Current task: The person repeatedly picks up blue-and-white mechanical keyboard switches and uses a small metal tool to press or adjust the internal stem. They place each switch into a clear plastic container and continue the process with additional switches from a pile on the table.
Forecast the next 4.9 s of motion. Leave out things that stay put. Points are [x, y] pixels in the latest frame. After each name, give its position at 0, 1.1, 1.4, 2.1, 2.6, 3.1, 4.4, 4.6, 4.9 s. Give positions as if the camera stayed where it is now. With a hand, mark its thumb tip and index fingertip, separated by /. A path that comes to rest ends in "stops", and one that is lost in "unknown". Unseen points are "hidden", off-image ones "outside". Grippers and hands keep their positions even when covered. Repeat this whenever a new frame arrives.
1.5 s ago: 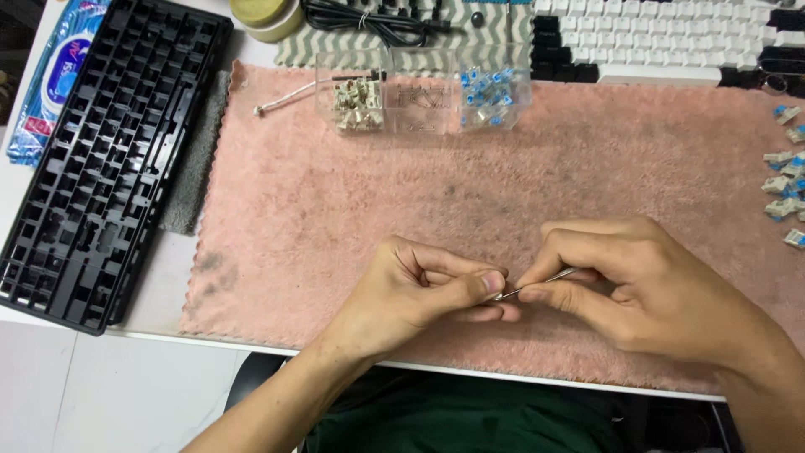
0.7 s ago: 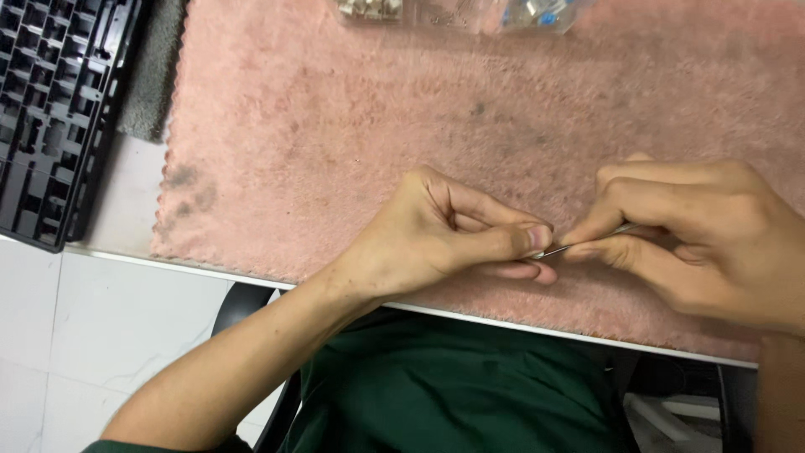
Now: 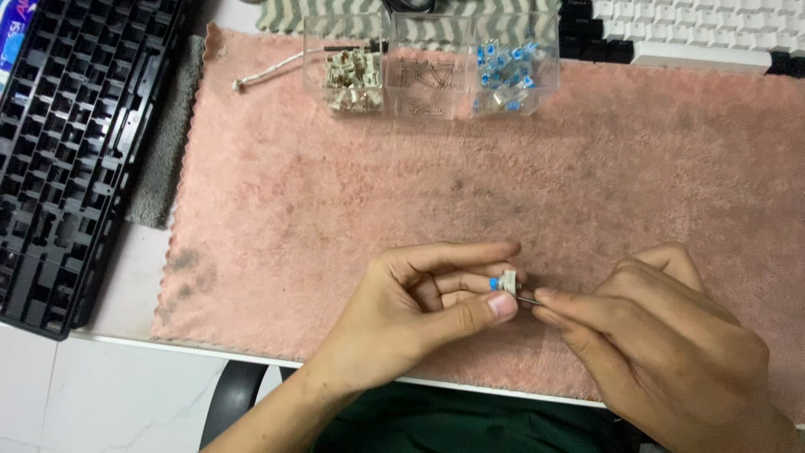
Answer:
thin metal screwdriver bit: [548, 307] [598, 315] [585, 291] [492, 260] [579, 63] [450, 308] [702, 29] outside outside
white keyboard switch housing: [507, 282] [489, 261] [459, 218] [363, 225] [368, 217] [367, 218] hidden hidden hidden
blue switch stem: [494, 283] [472, 257] [467, 251] [468, 251] hidden hidden hidden hidden hidden
left hand: [502, 313]/[517, 253] [487, 290]/[493, 249] [463, 239]/[462, 208] [382, 237]/[382, 215] [374, 236]/[377, 212] [371, 235]/[375, 205] [324, 90]/[325, 24] [315, 156]/[299, 151] [409, 220]/[407, 214]
right hand: [545, 308]/[539, 298] [583, 320]/[578, 307] [573, 294]/[573, 280] [484, 273]/[470, 240] [525, 51]/[518, 20] [430, 316]/[435, 302] [693, 25]/[648, 19] outside outside

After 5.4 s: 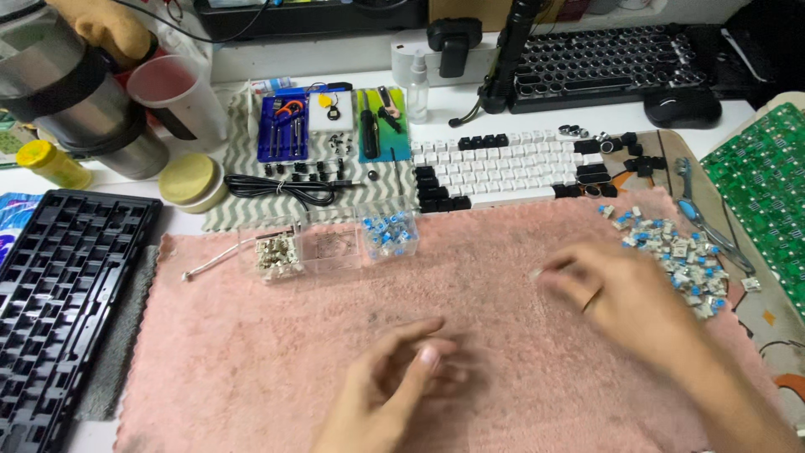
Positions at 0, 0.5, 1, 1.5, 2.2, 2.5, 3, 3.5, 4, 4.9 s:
thin metal screwdriver bit: [591, 301] [534, 345] [463, 400] [451, 403] [445, 410] [447, 409] [446, 413] [461, 418] [461, 418] [453, 400]
blue-and-white keyboard switch: [537, 273] [406, 355] [395, 388] [397, 395] [398, 399] [396, 398] [396, 407] [393, 405] [396, 408] [394, 394]
left hand: [434, 351]/[447, 324] [417, 370]/[417, 343] [401, 411]/[400, 380] [398, 421]/[394, 356] [398, 418]/[402, 390] [402, 419]/[402, 385] [402, 420]/[404, 400] [400, 414]/[407, 399] [400, 416]/[409, 400] [401, 419]/[398, 384]
right hand: [543, 282]/[546, 275] [457, 381]/[452, 330] [445, 406]/[437, 397] [439, 410]/[430, 399] [451, 420]/[437, 398] [453, 422]/[435, 401] [445, 423]/[434, 411] [452, 429]/[444, 425] [453, 426]/[446, 429] [441, 407]/[433, 405]

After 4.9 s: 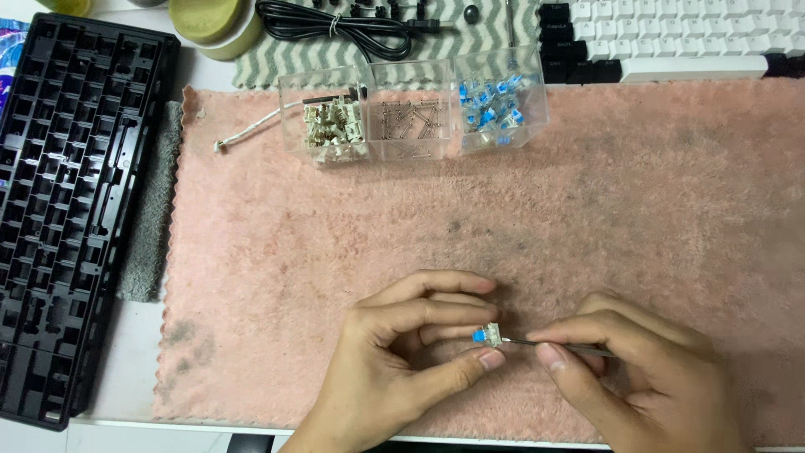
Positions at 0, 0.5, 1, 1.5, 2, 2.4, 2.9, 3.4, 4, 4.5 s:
thin metal screwdriver bit: [560, 346] [561, 355] [545, 367] [547, 356] [540, 362] [538, 357] [573, 294] [513, 244] [494, 14] [392, 40]
blue-and-white keyboard switch: [489, 335] [492, 340] [488, 345] [487, 349] [491, 349] [489, 349] [481, 321] [474, 282] [390, 66] hidden
left hand: [498, 367]/[496, 322] [501, 364]/[499, 331] [500, 368]/[497, 337] [500, 368]/[503, 341] [504, 367]/[510, 343] [504, 364]/[508, 342] [497, 346]/[491, 311] [492, 317]/[496, 287] [395, 105]/[380, 57] [281, 91]/[274, 40]
right hand: [542, 351]/[530, 346] [540, 357]/[530, 348] [534, 379]/[518, 357] [532, 369]/[519, 359] [543, 380]/[522, 362] [534, 371]/[519, 354] [588, 308]/[571, 314] [492, 290]/[467, 247] [422, 70]/[415, 47] [348, 84]/[344, 43]

